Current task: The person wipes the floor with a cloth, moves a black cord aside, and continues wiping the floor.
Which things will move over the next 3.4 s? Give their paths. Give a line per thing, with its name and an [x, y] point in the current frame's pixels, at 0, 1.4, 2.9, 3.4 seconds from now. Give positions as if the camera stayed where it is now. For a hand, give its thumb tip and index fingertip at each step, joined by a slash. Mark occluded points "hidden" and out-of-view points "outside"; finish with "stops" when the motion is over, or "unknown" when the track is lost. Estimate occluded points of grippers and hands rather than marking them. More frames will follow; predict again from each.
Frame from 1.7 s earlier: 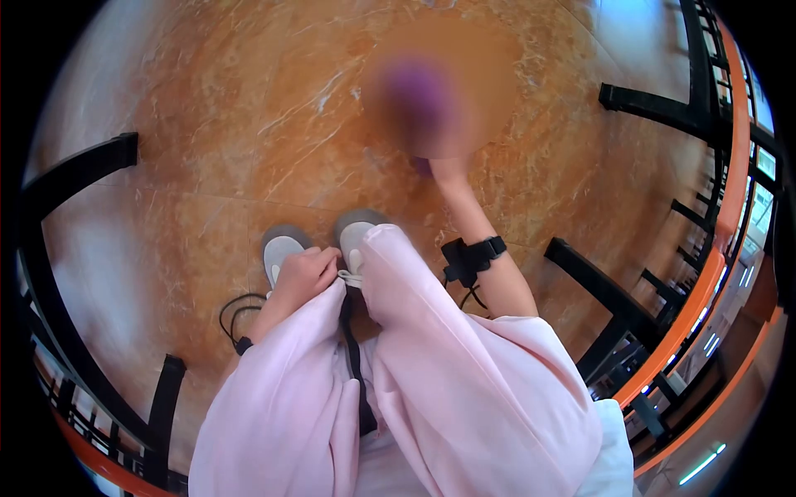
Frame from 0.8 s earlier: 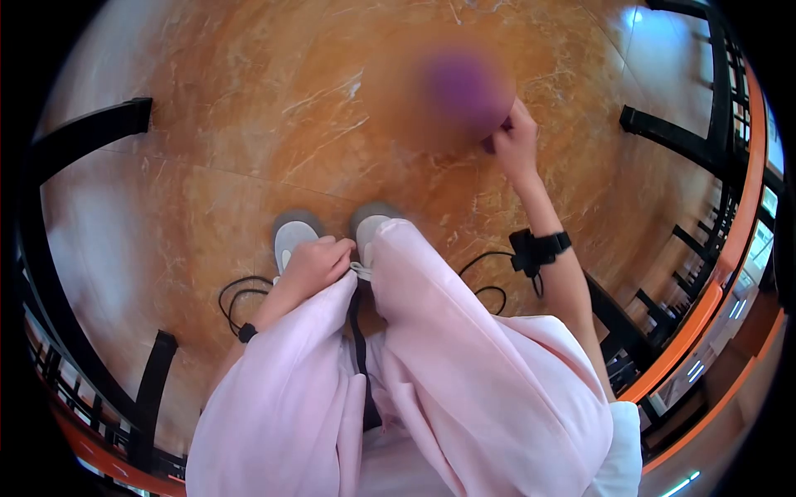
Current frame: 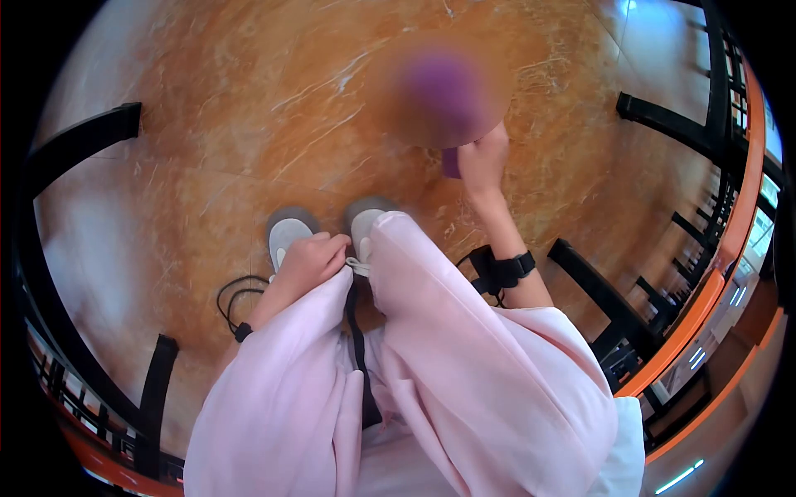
purple cloth: [443, 94] [373, 134] [263, 100] [366, 129]
right hand: [464, 118]/[469, 89] [413, 143]/[391, 119] [281, 90]/[244, 78] [401, 117]/[365, 103]

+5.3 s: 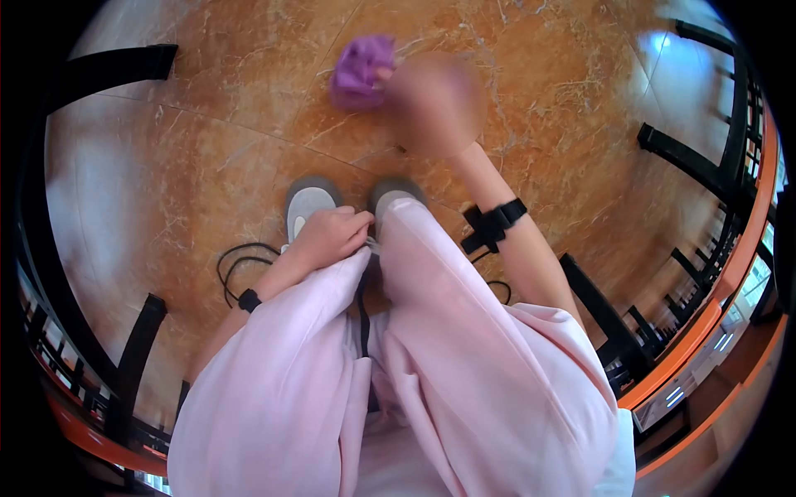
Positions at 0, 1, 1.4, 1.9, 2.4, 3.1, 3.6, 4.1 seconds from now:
purple cloth: [378, 75] [345, 75] [388, 146] [476, 56] [381, 130] [409, 110] [513, 88] [489, 82]
left hand: [364, 225]/[366, 221] [364, 225]/[365, 221] [364, 226]/[365, 221] [365, 228]/[366, 222] [366, 227]/[366, 222] [368, 227]/[368, 222] [364, 228]/[365, 222] [278, 239]/[279, 225]
right hand: [414, 98]/[381, 72] [380, 77]/[350, 51] [430, 143]/[399, 117] [491, 71]/[497, 41] [420, 130]/[386, 103] [439, 141]/[431, 104] [518, 88]/[533, 71] [494, 102]/[505, 76]

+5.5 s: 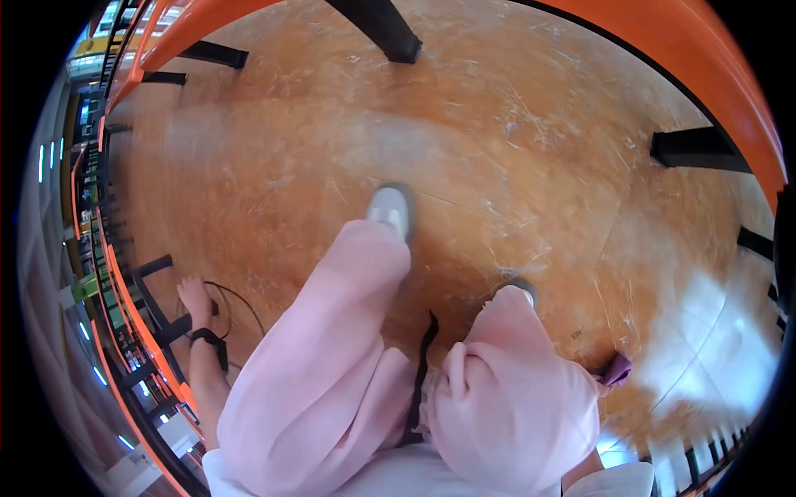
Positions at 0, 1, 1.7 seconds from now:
purple cloth: [616, 370] [558, 437] [422, 446]
left hand: [202, 281]/[203, 279] [274, 102]/[276, 100] [331, 97]/[333, 96]
right hand: [606, 373]/[612, 376] [531, 437]/[539, 438] [429, 449]/[435, 449]

